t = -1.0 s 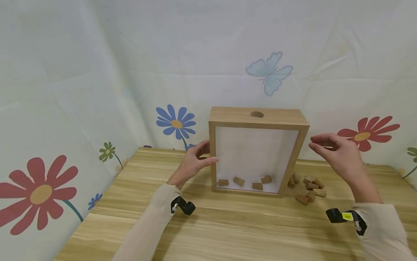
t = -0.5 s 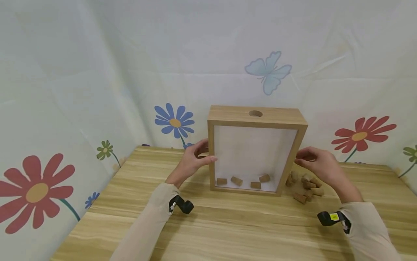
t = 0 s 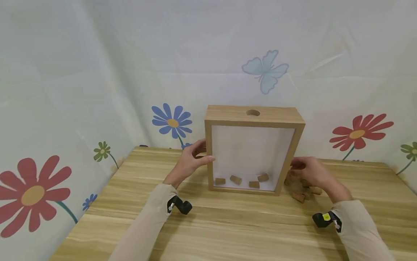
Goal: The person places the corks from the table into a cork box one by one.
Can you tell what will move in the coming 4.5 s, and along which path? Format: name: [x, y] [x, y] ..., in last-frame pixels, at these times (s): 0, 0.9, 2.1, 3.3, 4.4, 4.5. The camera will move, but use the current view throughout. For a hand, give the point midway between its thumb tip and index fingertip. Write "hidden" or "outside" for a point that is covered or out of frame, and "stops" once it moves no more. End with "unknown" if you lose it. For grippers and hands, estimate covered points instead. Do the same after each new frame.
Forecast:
brown cork with dark end: [287, 181] [288, 179] [293, 170] [306, 146] [293, 101] [286, 100]
right hand: [283, 168] [280, 175] [285, 164] [301, 145] [292, 101] [285, 100]

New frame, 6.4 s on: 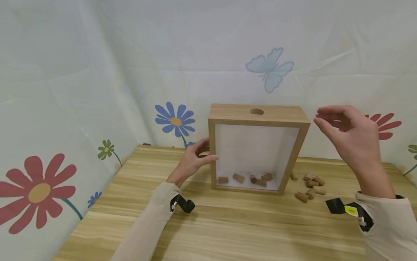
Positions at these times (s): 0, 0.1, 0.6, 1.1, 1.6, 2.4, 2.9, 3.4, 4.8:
tan cork: [294, 175] [294, 175] [294, 175] [294, 175] [294, 175] [294, 174] [301, 164] [306, 146] [260, 109]
right hand: [309, 117] [310, 123] [299, 146] [290, 160] [287, 167] [287, 171] [294, 160] [301, 143] [254, 109]

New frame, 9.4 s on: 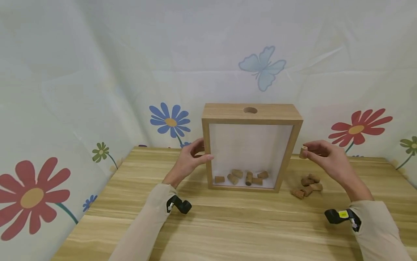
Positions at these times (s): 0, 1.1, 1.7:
pale tan cork: [304, 152] [284, 94] [253, 103]
right hand: [298, 149] [282, 92] [249, 102]

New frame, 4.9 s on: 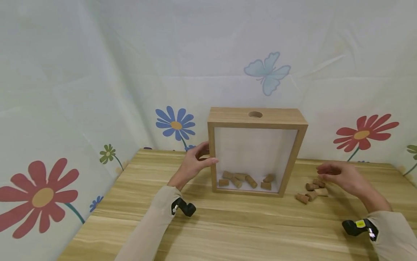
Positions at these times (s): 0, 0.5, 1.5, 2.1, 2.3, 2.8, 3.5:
light brown cork: [319, 183] [318, 182] [317, 171] [317, 149] [317, 134] [299, 106] [258, 108]
right hand: [311, 171] [310, 177] [310, 167] [313, 147] [312, 133] [296, 106] [254, 110]

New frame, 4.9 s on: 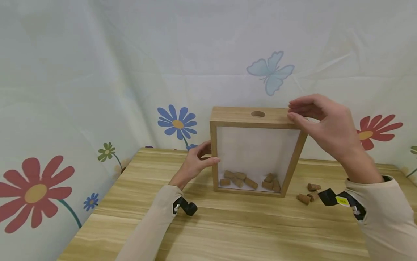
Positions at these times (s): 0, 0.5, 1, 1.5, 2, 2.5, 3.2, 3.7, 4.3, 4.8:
darker brown cork: [314, 187] [314, 187] [314, 187] [314, 187] [314, 187] [312, 185] [312, 174] [316, 155] [318, 116] [306, 101]
right hand: [284, 113] [310, 123] [309, 147] [306, 166] [305, 179] [302, 181] [304, 169] [311, 153] [314, 116] [301, 101]

